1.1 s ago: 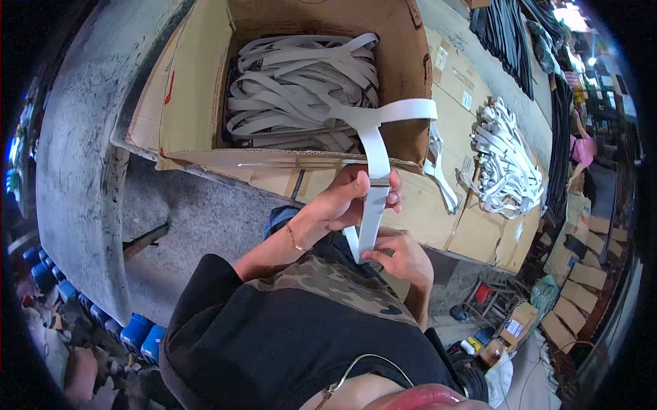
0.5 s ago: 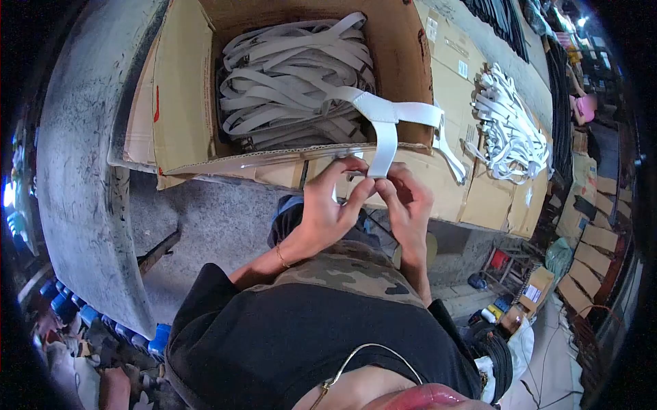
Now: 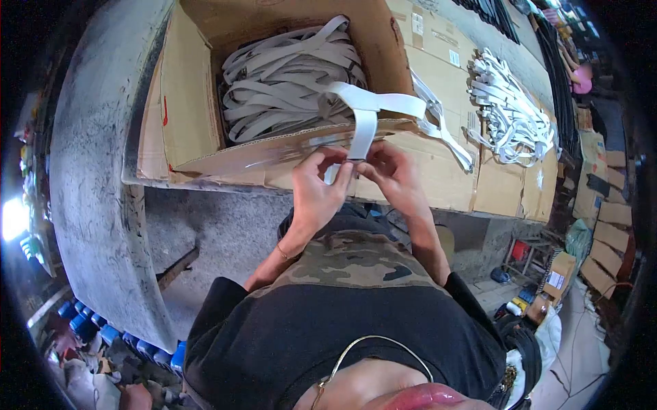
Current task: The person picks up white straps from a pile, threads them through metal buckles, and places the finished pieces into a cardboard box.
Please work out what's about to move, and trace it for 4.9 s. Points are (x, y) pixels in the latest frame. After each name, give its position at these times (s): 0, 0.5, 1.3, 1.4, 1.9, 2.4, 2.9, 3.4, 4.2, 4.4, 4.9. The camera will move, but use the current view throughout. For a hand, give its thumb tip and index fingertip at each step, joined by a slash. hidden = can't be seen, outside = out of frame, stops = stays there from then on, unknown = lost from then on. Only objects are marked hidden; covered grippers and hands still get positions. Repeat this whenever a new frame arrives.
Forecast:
white Y-shaped suspender strap with metal buckles: (363, 101) (311, 91) (269, 82) (280, 82) (334, 97) (363, 109) (359, 107) (353, 104) (366, 101) (370, 102) (367, 107)
left hand: (350, 163)/(346, 156) (348, 182)/(340, 180) (381, 170)/(373, 165) (389, 172)/(381, 167) (437, 191)/(434, 176) (442, 190)/(445, 176) (460, 195)/(464, 173) (461, 161)/(460, 142) (425, 173)/(404, 153) (383, 162)/(364, 154) (368, 170)/(347, 162)
right hand: (362, 168)/(362, 154) (354, 147)/(365, 127) (388, 176)/(392, 166) (402, 183)/(404, 173) (459, 210)/(455, 202) (463, 220)/(457, 217) (481, 217)/(474, 217) (472, 167)/(463, 166) (444, 145)/(444, 141) (437, 160)/(440, 155) (423, 165)/(422, 156)

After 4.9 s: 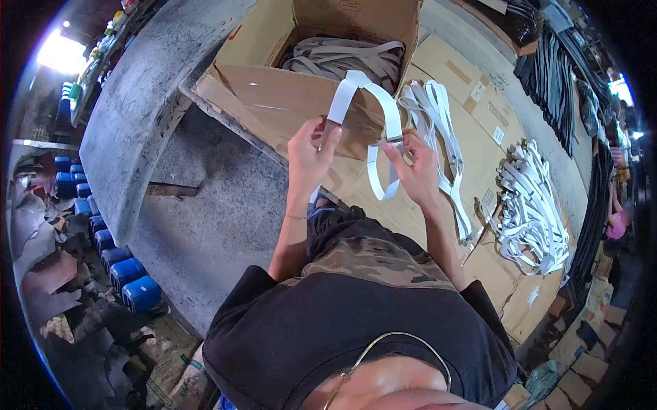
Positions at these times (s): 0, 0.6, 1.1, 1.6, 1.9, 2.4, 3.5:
white Y-shaped suspender strap with metal buckles: (356, 80) (359, 80) (359, 76) (357, 83) (357, 82) (366, 84) (356, 131)
left hand: (338, 132)/(327, 120) (397, 149)/(406, 139) (363, 132)/(355, 122) (324, 143)/(323, 137) (325, 139)/(322, 136) (327, 130)/(324, 127) (353, 179)/(364, 167)
right hand: (387, 148)/(394, 146) (392, 159)/(399, 135) (399, 147)/(395, 141) (379, 144)/(380, 140) (380, 141)/(380, 142) (371, 142)/(371, 138) (375, 187)/(374, 175)

